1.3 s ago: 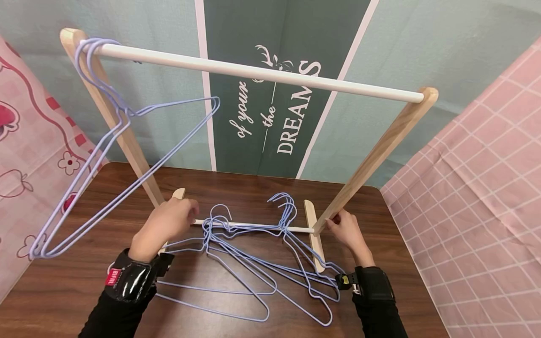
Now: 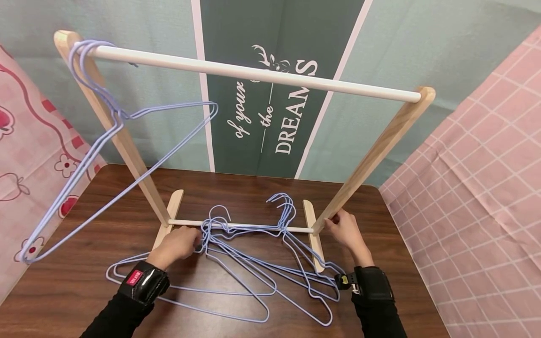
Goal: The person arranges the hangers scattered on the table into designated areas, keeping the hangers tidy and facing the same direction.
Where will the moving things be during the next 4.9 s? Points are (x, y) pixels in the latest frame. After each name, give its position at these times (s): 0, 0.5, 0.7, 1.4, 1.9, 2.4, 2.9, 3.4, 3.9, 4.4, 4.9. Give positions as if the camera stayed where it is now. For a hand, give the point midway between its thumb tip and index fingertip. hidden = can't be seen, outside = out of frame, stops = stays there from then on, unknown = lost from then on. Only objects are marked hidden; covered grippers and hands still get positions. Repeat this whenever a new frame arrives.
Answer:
light blue wire hanger: (200, 277) (199, 278) (200, 277) (198, 277) (197, 276) (196, 273) (194, 274) (194, 271) (194, 269) (193, 268) (192, 265)

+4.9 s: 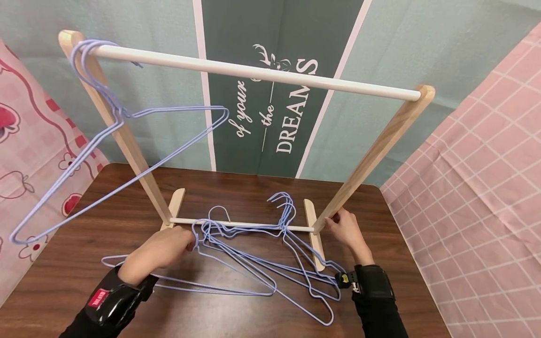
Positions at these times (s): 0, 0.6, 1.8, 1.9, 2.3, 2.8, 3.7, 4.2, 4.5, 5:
light blue wire hanger: (192, 262) (183, 253) (168, 235) (167, 233) (164, 230) (160, 222) (154, 198) (145, 186) (138, 178) (129, 165)
left hand: (187, 254) (181, 248) (167, 229) (166, 228) (168, 225) (161, 219) (152, 192) (143, 179) (135, 171) (122, 158)

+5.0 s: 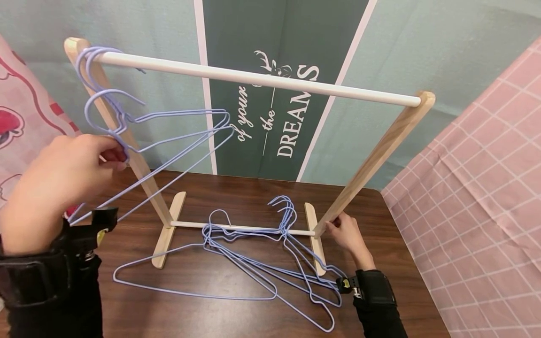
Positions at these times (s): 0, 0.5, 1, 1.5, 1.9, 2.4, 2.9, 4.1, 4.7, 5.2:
light blue wire hanger: (132, 169) (125, 158) (120, 148) (126, 140) (131, 142) (135, 149) (136, 151) (132, 157) stops
left hand: (125, 162) (113, 149) (107, 136) (107, 121) (115, 124) (121, 132) (125, 130) (135, 146) (166, 166) (181, 188)

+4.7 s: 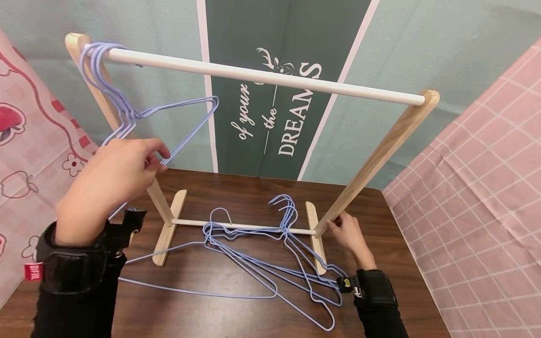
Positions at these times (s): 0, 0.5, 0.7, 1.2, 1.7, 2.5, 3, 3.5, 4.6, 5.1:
left hand: (166, 163) (182, 186) (185, 192) (192, 204) (193, 217) (199, 230) (201, 239) unknown

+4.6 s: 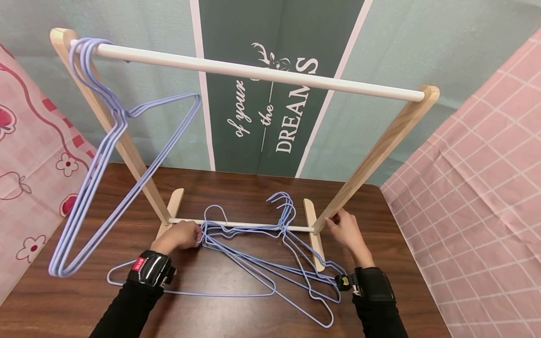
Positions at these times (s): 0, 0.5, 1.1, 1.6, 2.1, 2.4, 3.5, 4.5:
light blue wire hanger: (197, 264) (197, 258) (195, 254) (195, 250) (193, 244) (186, 240) (164, 231) (151, 211)
left hand: (197, 247) (197, 243) (194, 241) (193, 240) (189, 235) (185, 231) (160, 224) (157, 204)

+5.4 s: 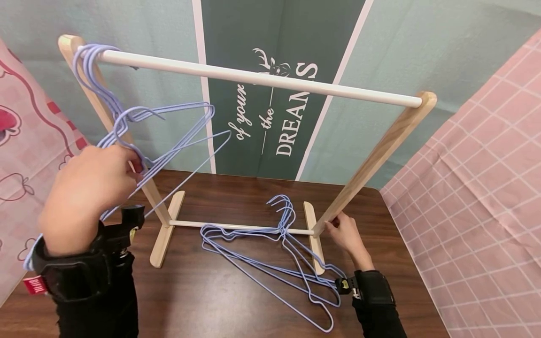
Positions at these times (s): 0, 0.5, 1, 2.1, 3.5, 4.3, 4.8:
light blue wire hanger: (141, 185) (132, 166) (126, 152) (130, 142) (137, 151) stops
left hand: (141, 173) (126, 162) (119, 143) (121, 128) (128, 134) (133, 142) (155, 159)

